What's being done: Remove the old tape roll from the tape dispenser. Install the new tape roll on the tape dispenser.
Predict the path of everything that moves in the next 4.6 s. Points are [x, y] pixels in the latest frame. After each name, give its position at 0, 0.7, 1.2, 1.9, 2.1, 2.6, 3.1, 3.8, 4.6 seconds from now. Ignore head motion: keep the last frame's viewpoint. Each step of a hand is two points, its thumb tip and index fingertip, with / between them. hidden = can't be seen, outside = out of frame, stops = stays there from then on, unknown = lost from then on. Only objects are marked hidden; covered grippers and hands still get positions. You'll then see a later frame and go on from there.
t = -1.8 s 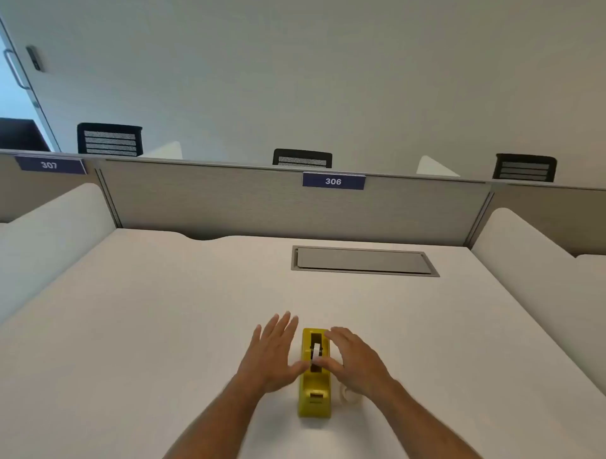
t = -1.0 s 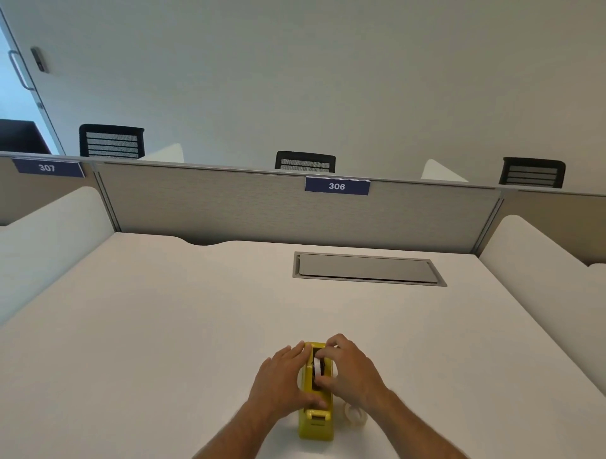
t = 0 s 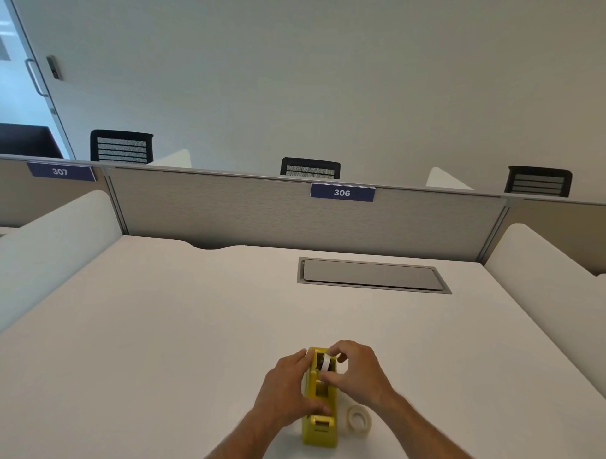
thin white tape roll: [326, 363] [329, 365] [329, 369] [348, 364] [356, 380] [356, 387] [356, 386] hidden hidden
thick beige tape roll: [358, 420] [358, 420] [358, 420] [358, 420] [358, 420] [358, 420] [358, 414] [336, 372] [329, 374]
left hand: [336, 410]/[316, 347] [319, 372]/[336, 363] [329, 371]/[337, 357] [318, 369]/[320, 355] [319, 374]/[320, 358] [319, 378]/[318, 363] [319, 379]/[318, 363] [327, 378]/[329, 363] [321, 377]/[329, 361]
right hand: [316, 375]/[325, 358] [319, 380]/[329, 360] [323, 374]/[323, 359] [349, 362]/[349, 362] [363, 382]/[359, 388] [355, 381]/[359, 379] [338, 420]/[347, 396] [332, 386]/[334, 359] [322, 396]/[324, 360]

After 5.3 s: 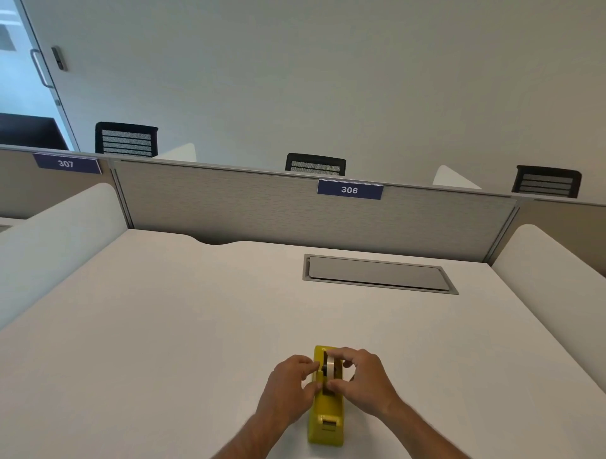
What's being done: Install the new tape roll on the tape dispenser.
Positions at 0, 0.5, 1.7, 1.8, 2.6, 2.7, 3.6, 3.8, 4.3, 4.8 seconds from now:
left hand: [322, 378]/[320, 358] [323, 378]/[327, 364] [331, 380]/[331, 349] [332, 381]/[332, 350] [330, 381]/[327, 349] [331, 383]/[326, 352] [331, 388]/[327, 357] stops
right hand: [324, 384]/[326, 350] [325, 382]/[324, 350] [332, 379]/[325, 365] [329, 380]/[322, 356] [329, 382]/[327, 370] [330, 383]/[328, 373] [328, 375]/[319, 360] [328, 376]/[322, 364] [329, 378]/[326, 365] [328, 380]/[327, 366]

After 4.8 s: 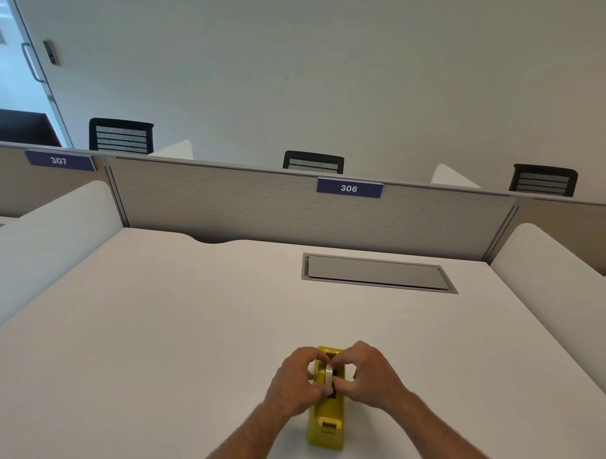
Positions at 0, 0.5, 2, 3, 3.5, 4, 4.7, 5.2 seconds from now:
right hand: [328, 381]/[328, 367] [332, 378]/[331, 368] [333, 376]/[327, 367] [333, 372]/[325, 367] [333, 375]/[326, 367] [335, 368]/[327, 366] [332, 374]/[328, 367] [332, 374]/[329, 366]

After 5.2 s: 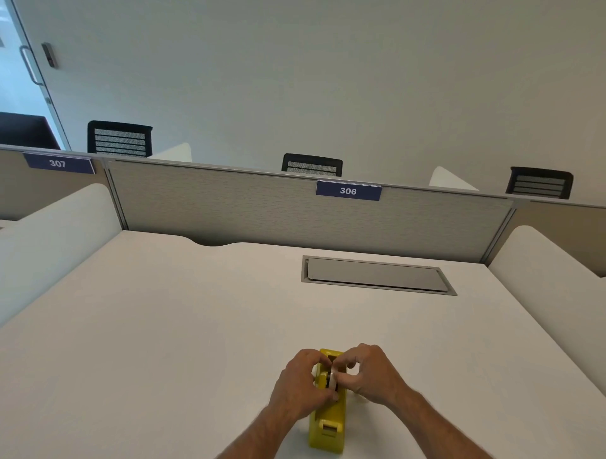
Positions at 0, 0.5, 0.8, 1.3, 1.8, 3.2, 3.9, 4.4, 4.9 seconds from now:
left hand: [342, 398]/[331, 365] [341, 397]/[331, 365] [341, 395]/[331, 365] [340, 390]/[335, 356] [343, 391]/[333, 359] [341, 396]/[336, 358] [330, 409]/[324, 352] [332, 408]/[321, 354] [334, 406]/[323, 365]
right hand: [334, 376]/[330, 368] [336, 372]/[329, 368] [334, 377]/[326, 369] [338, 373]/[330, 372] [332, 380]/[330, 378] [334, 363]/[336, 362] [337, 396]/[336, 385] [340, 416]/[334, 395] [339, 425]/[330, 404]

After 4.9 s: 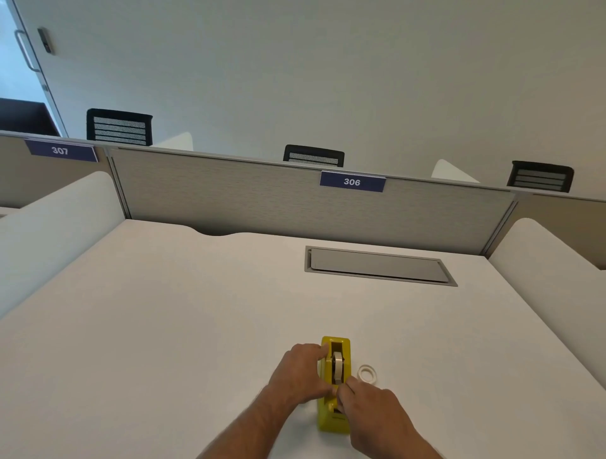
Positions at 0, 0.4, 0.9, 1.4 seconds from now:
right hand: [344, 407]/[336, 387] outside/[347, 431] outside/[340, 445] [326, 437]/[331, 405]

